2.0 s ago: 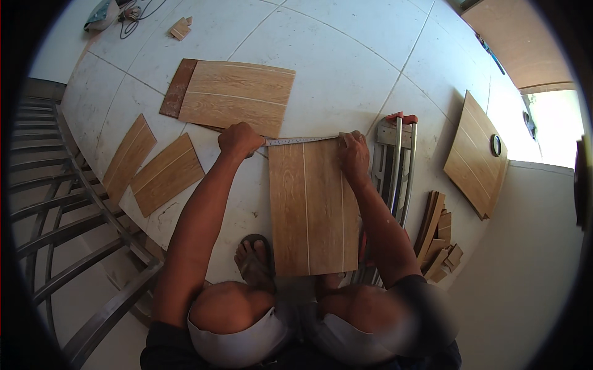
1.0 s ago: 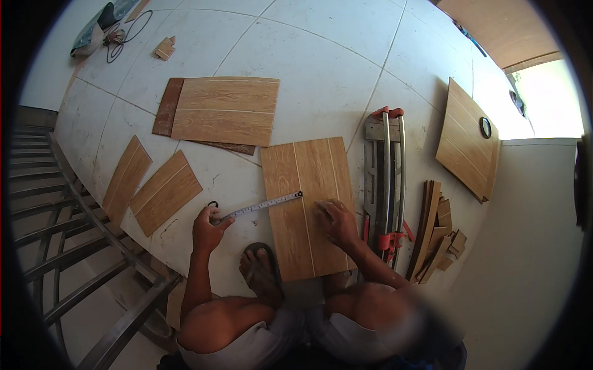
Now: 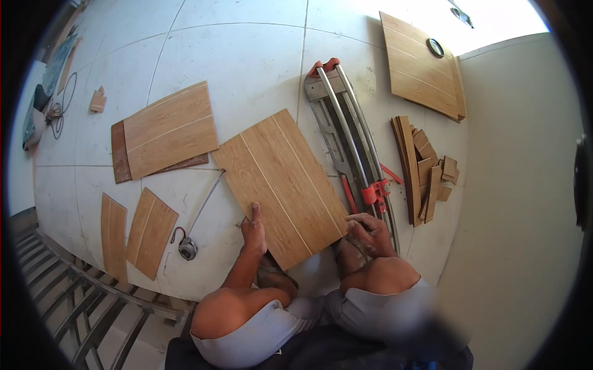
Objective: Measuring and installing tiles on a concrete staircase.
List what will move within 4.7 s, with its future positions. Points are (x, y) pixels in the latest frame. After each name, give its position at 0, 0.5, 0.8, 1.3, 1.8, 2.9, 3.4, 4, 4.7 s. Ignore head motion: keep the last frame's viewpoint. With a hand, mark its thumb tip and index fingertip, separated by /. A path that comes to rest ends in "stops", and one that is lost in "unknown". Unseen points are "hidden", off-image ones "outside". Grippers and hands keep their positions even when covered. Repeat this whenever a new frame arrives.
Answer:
wood-look tile: (281, 187) (275, 184) (287, 178) (294, 178) (290, 178) (306, 172) (317, 168) stops
manual tile cutter with red carriage: (350, 148) (341, 160) (343, 163) (346, 163) (340, 164) (335, 166) (349, 161) stops
left hand: (256, 202)/(258, 206) (246, 202)/(245, 202) (260, 188)/(259, 190) (267, 186)/(264, 187) (264, 187)/(263, 189) (285, 181)/(284, 184) (296, 178)/(296, 181) (295, 180)/(291, 181) (295, 179)/(285, 179)
right hand: (345, 228)/(341, 224) (380, 261)/(385, 257) (384, 252)/(391, 246) (377, 245)/(381, 240) (378, 247)/(380, 235) (385, 282)/(392, 279) (366, 245)/(364, 252) (379, 226)/(378, 225) (374, 219)/(375, 202)

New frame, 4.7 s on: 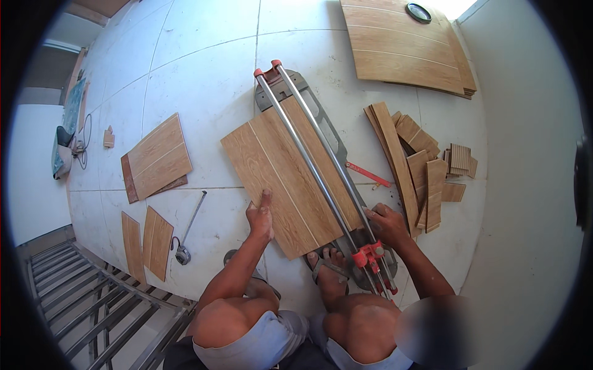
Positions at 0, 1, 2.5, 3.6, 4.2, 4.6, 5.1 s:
right hand: (365, 227)/(364, 208) (369, 226)/(365, 207) (367, 224)/(364, 207) (400, 281)/(397, 281) (387, 295)/(383, 301) (384, 290)/(383, 290) (379, 280)/(382, 278)

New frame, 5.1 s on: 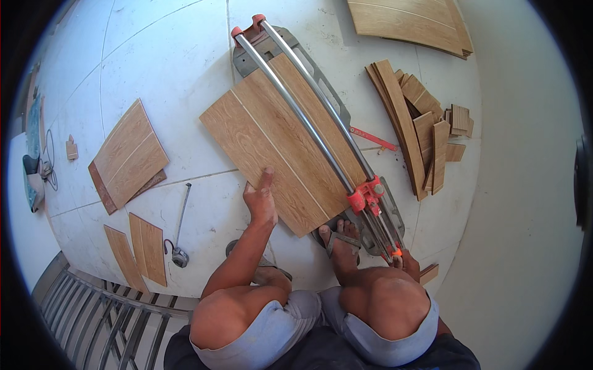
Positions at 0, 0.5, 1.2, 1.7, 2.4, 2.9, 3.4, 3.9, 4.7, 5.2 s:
wood-look tile: (286, 145) (284, 148) (287, 148) (287, 147) (285, 147) (275, 154) (269, 157) stops
narrow wood-look tile strip: hidden hidden hidden hidden hidden (323, 124) (316, 114) (361, 104) (408, 123) (398, 117)
left hand: (268, 168)/(261, 165) (270, 167)/(266, 163) (266, 164)/(264, 161) (269, 164)/(266, 161) (260, 166)/(257, 162) (258, 166)/(257, 164) (254, 172)/(250, 168) stops
right hand: (390, 246)/(391, 243) (339, 141)/(350, 146) (305, 117)/(331, 123) (315, 126)/(332, 130) (400, 277)/(407, 273) (371, 167)/(381, 159) (349, 168)/(363, 144) (386, 165)/(395, 149) (418, 172)/(431, 164) (401, 170)/(420, 159)

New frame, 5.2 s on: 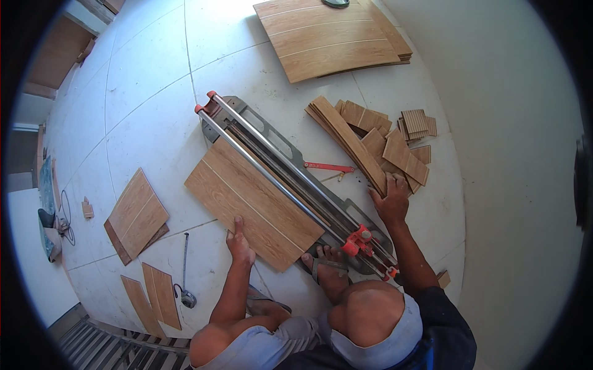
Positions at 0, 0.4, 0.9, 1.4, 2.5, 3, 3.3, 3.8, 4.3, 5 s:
bundle of long tile strips: (347, 146) (352, 144) (348, 147) (347, 150) (357, 150) (419, 142) (443, 157) (358, 155) (356, 148) (345, 150)
right hand: (372, 188)/(388, 173) (377, 190)/(391, 172) (378, 195)/(393, 180) (375, 200)/(391, 186) (378, 210)/(389, 199) (417, 205)/(425, 200) (428, 209)/(437, 206) (382, 211)/(393, 192) (382, 205)/(393, 187) (379, 209)/(390, 195)

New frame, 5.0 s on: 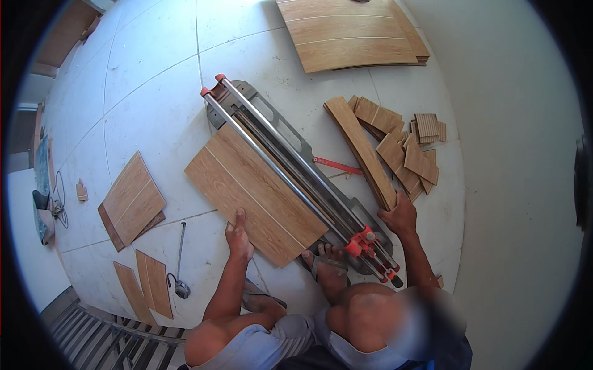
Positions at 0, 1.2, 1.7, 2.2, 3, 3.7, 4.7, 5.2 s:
wood-look tile: (255, 194) (249, 194) (247, 191) (251, 194) (240, 213) (220, 221) (246, 224) (245, 225)
bundle of long tile strips: (362, 151) (463, 163) (469, 158) (458, 152) (402, 197) stops
left hand: (239, 210)/(240, 207) (234, 208)/(238, 205) (232, 209)/(234, 207) (234, 211)/(234, 209) (229, 232)/(235, 229) (201, 237)/(201, 227) (232, 209)/(222, 205) (184, 258)/(177, 258)
right hand: (383, 211)/(395, 197) (434, 212)/(443, 206) (449, 196)/(457, 190) (444, 194)/(452, 189) (428, 171)/(443, 153) (256, 226)/(254, 219) (286, 236)/(283, 239) (286, 232)/(284, 236)

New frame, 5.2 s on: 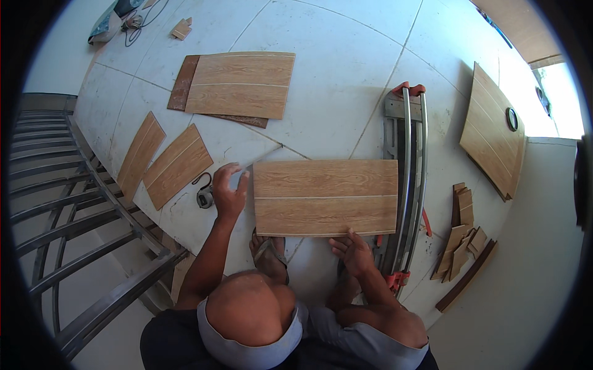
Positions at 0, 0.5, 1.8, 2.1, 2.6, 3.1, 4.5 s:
tape measure: (205, 198) (206, 183) (239, 170) (240, 170) (240, 171) (211, 150) (173, 111)
left hand: (247, 175)/(240, 169) (211, 184)/(204, 180) (252, 167)/(247, 166) (253, 169)/(249, 168) (252, 167)/(248, 167) (223, 147)/(223, 148) (186, 107)/(188, 110)
right hand: (353, 230)/(342, 231) (324, 247)/(320, 250) (376, 178)/(373, 156) (378, 174)/(377, 155) (382, 170)/(384, 168) (357, 152)/(356, 148) (290, 112)/(293, 111)

